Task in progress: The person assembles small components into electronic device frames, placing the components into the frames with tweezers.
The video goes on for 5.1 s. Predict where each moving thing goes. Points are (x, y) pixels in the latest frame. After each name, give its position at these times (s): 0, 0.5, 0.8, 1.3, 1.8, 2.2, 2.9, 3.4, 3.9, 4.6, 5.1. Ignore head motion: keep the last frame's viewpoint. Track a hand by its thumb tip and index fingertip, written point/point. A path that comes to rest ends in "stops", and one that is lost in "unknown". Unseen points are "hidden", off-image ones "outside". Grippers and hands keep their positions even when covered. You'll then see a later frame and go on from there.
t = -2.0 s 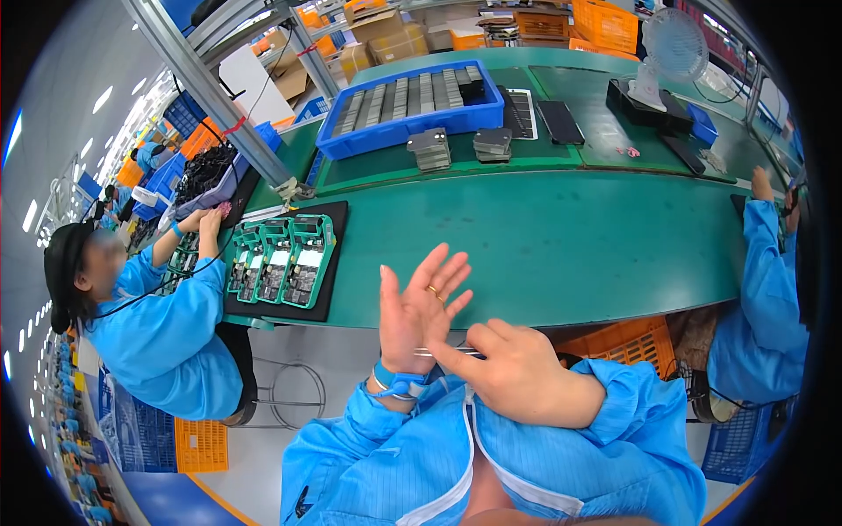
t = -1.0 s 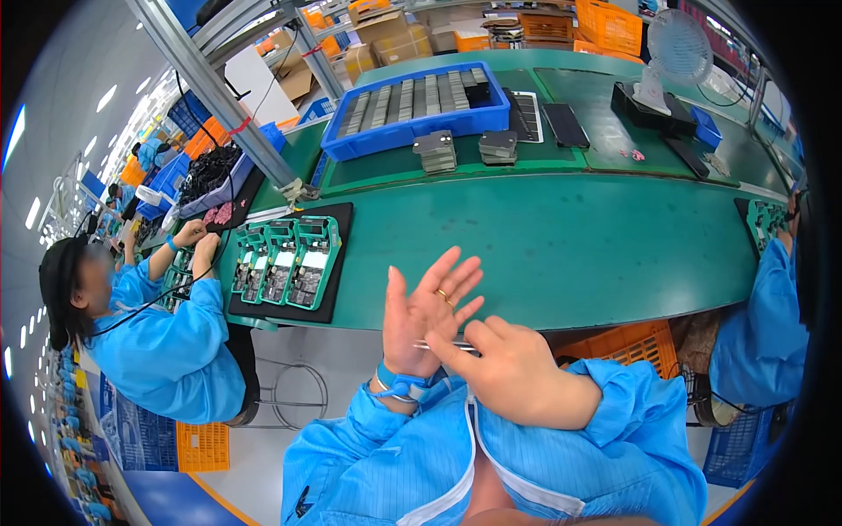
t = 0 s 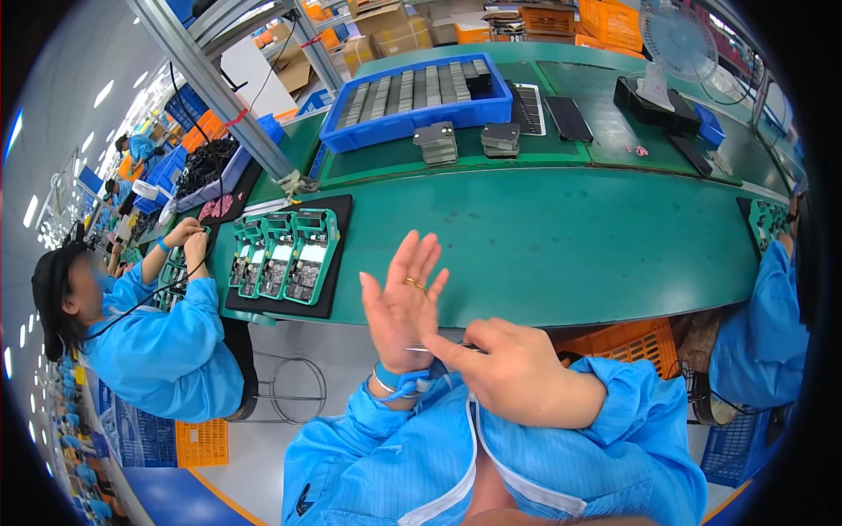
metal tweezers: (441, 348) (448, 358) (486, 319) (629, 129) hidden hidden hidden hidden hidden (542, 115) (542, 115)
black mat with four green device frames: (288, 255) (288, 255) (288, 255) (288, 255) (288, 255) (288, 255) (284, 257) (292, 262) (470, 252) stops
small stack of dark gray plates: (500, 133) (500, 133) (500, 133) (500, 133) (500, 133) (500, 133) (500, 133) (500, 133) (500, 133) (497, 141) (498, 151)
left hand: (358, 272)/(417, 234) (356, 272)/(419, 235) (366, 260)/(439, 234) (369, 282)/(393, 283) (335, 294)/(375, 295) (335, 308)/(370, 300) (307, 363)/(318, 357) (304, 361)/(314, 354) (343, 347)/(354, 340) (357, 304)/(402, 290) (410, 284)/(462, 275)
right hand: (469, 371)/(434, 343) (474, 377)/(441, 351) (511, 334)/(496, 313) (618, 147)/(622, 145) (537, 111)/(541, 107) (450, 229)/(446, 229) (342, 246)/(341, 251) (359, 257)/(370, 272) (570, 233)/(573, 241) (500, 164)/(492, 133) (505, 190)/(486, 149)

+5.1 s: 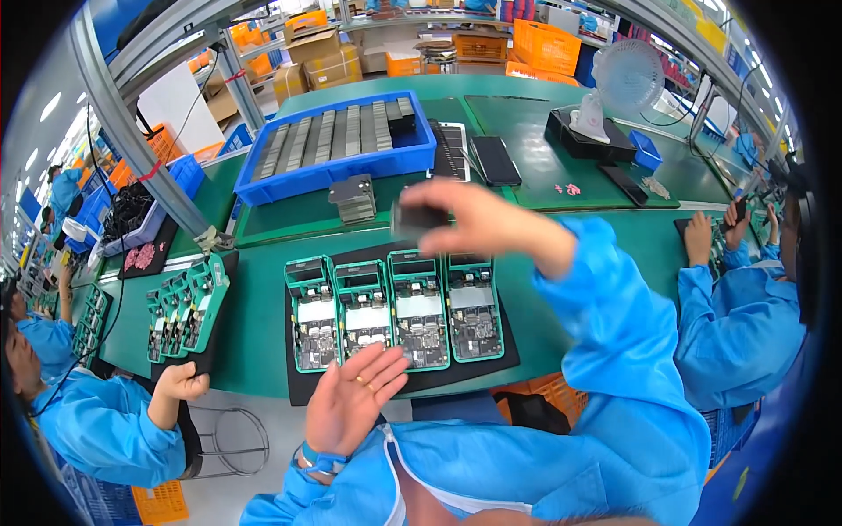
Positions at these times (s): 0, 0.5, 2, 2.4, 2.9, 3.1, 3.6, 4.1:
small stack of dark gray plates: (421, 218) (459, 422) (414, 409) (394, 412) (377, 415) (366, 414) (343, 421) (330, 422)
dark gray cover plate: hidden hidden (441, 389) (421, 347) (426, 340) stops
dark gray cover plate: hidden hidden hidden hidden hidden (390, 389) (375, 352) (378, 344)
left hand: (331, 361)/(385, 345) (443, 398)/(473, 390) (412, 398)/(431, 372) (385, 404)/(412, 381) (373, 412)/(394, 384) (360, 405)/(379, 381) (340, 415)/(359, 389) (328, 413)/(345, 390)
right hand: (427, 256)/(408, 209) (470, 440)/(459, 396) (461, 416)/(432, 391) (446, 366)/(425, 347) (426, 408)/(403, 382) (417, 407)/(387, 387) (398, 376)/(376, 358) (376, 427)/(343, 410)

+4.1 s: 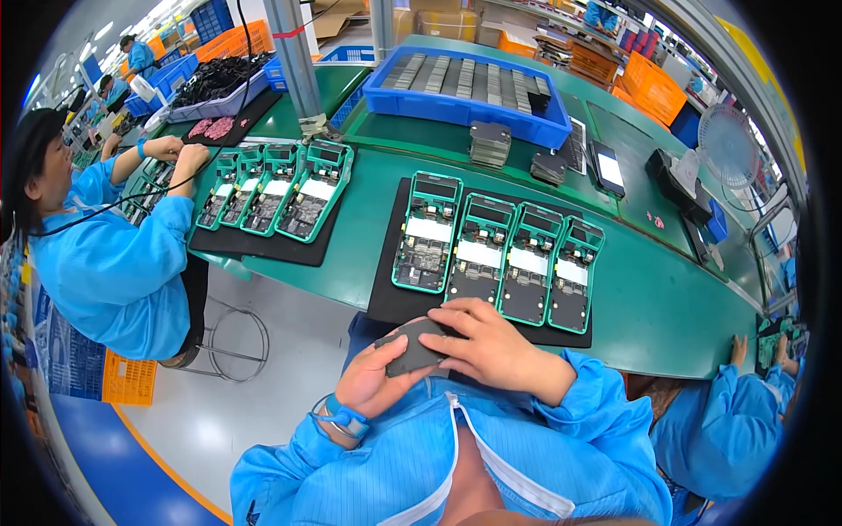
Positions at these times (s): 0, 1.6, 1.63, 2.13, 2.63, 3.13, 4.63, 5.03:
small stack of dark gray plates: (410, 348) (366, 335) (367, 334) (365, 332) (363, 310) (359, 313) (312, 247) (272, 269)
left hand: (402, 340)/(423, 321) (357, 326)/(376, 310) (357, 326)/(376, 310) (356, 324)/(375, 307) (340, 299)/(366, 282) (335, 302)/(359, 280) (299, 239)/(322, 235) (264, 274)/(281, 259)
right hand: (446, 368)/(424, 340) (445, 293)/(423, 273) (446, 292)/(424, 273) (430, 358)/(416, 338) (502, 323)/(469, 328) (510, 315)/(480, 328) (411, 254)/(416, 244) (298, 198)/(309, 194)

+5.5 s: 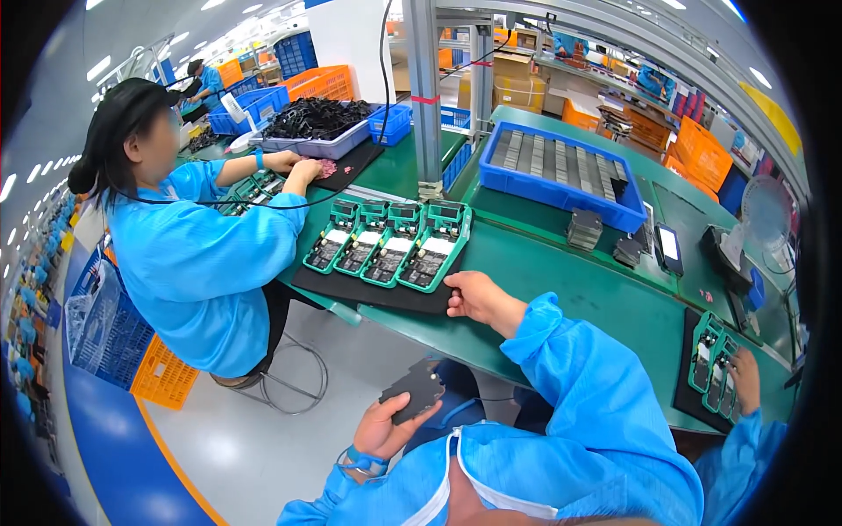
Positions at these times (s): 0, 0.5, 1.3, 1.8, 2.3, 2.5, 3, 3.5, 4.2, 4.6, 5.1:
black mat with four green device frames: (385, 250) (398, 256) (403, 240) stops
small stack of dark gray plates: (413, 392) (318, 325) (381, 313) (370, 294) (362, 293) (362, 295) (347, 293) (335, 286) (345, 298) (339, 285) (340, 287)
dark gray cover plate: hidden hidden (404, 307) (444, 288) (443, 287) (442, 284) (444, 285) (446, 285) (462, 285) stops
dark gray cover plate: hidden hidden hidden hidden hidden hidden hidden hidden (365, 296) (414, 275) (413, 273)
left hand: (405, 397)/(420, 379) (305, 326)/(329, 318) (383, 307)/(414, 314) (364, 279)/(397, 294) (357, 278)/(387, 292) (357, 280)/(388, 294) (342, 280)/(374, 291) (327, 272)/(360, 283) (340, 288)/(369, 290) (331, 272)/(358, 280) (332, 274)/(360, 282)
right hand: (444, 280)/(448, 283) (491, 306)/(487, 315) (406, 355)/(411, 310) (448, 325)/(445, 294) (450, 326)/(447, 294) (440, 314)/(444, 290) (443, 287)/(454, 298) (448, 291)/(455, 298) (355, 329)/(354, 289) (412, 296)/(410, 270) (409, 301)/(407, 271)

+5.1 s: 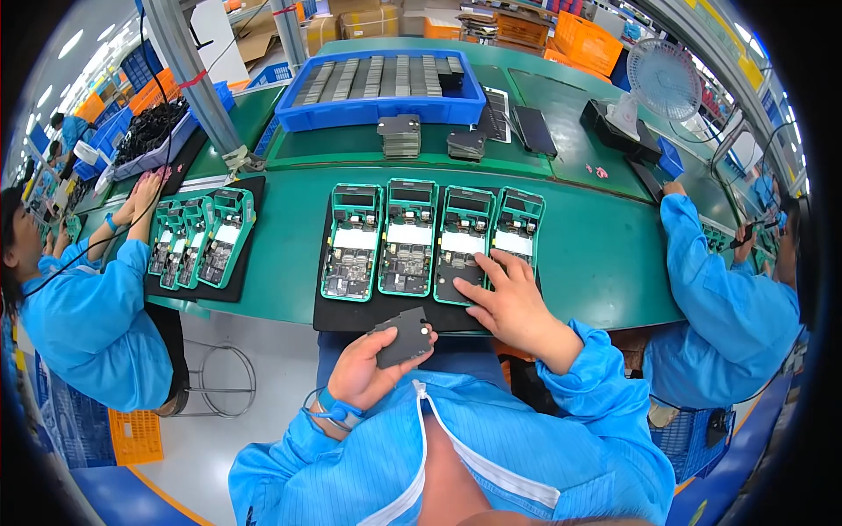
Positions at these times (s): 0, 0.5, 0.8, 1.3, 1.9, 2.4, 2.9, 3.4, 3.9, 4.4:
black mat with four green device frames: (429, 250) (429, 250) (429, 250) (429, 250) (429, 250) (429, 250) (429, 250) (429, 250) (461, 252) (590, 261)
small stack of dark gray plates: (403, 337) (400, 340) (396, 343) (380, 340) hidden hidden hidden hidden hidden hidden
dark gray cover plate: (457, 283) (457, 280) (474, 275) stops
dark gray cover plate: hidden hidden hidden hidden (370, 351) (355, 275) (366, 270) stops
left hand: (391, 330)/(415, 318) (392, 339)/(415, 323) (388, 340)/(410, 324) (368, 326)/(394, 314) (362, 335)/(384, 316) (336, 336)/(363, 329) (327, 336)/(347, 333) (308, 305)/(336, 302) (302, 327)/(320, 322) (254, 302)/(228, 291)
right hand: (473, 313)/(460, 286) (470, 313)/(461, 279) (443, 333)/(433, 298) (424, 293)/(410, 265) (387, 368)/(360, 333) (365, 297)/(349, 271) (364, 398)/(348, 389) (465, 305)/(439, 322) (488, 300)/(466, 317) (620, 300)/(615, 325)

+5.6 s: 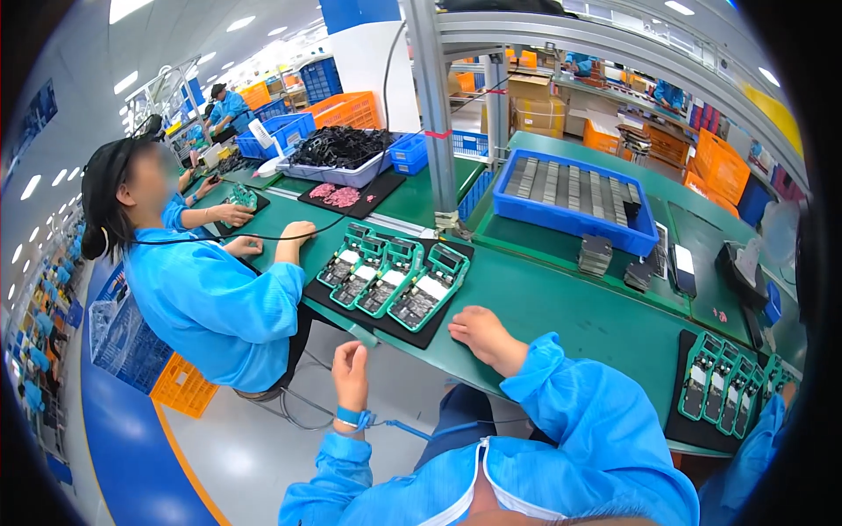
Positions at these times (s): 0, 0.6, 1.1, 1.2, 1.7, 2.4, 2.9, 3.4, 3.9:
black mat with four green device frames: (391, 280) (392, 283) (470, 325) (475, 325) (451, 310) (454, 306) stops
small stack of dark gray plates: (638, 274) (638, 274) (638, 274) (638, 274) (638, 274) (638, 274) (595, 253) (591, 244) (479, 412)
left hand: (361, 350)/(359, 346) (371, 365)/(375, 361) (391, 379)/(356, 324) (391, 382)/(363, 312) (413, 372)/(397, 292) (420, 360)/(392, 288) (423, 364)/(392, 291) (421, 357)/(392, 290) (435, 357)/(477, 386)
right hand: (452, 317)/(454, 311) (445, 309)/(444, 310) (567, 371)/(564, 370) (574, 376)/(572, 381) (485, 412)/(549, 344) (539, 335)/(570, 286) (574, 264)/(581, 228) (567, 247)/(580, 218) (444, 434)/(453, 383)

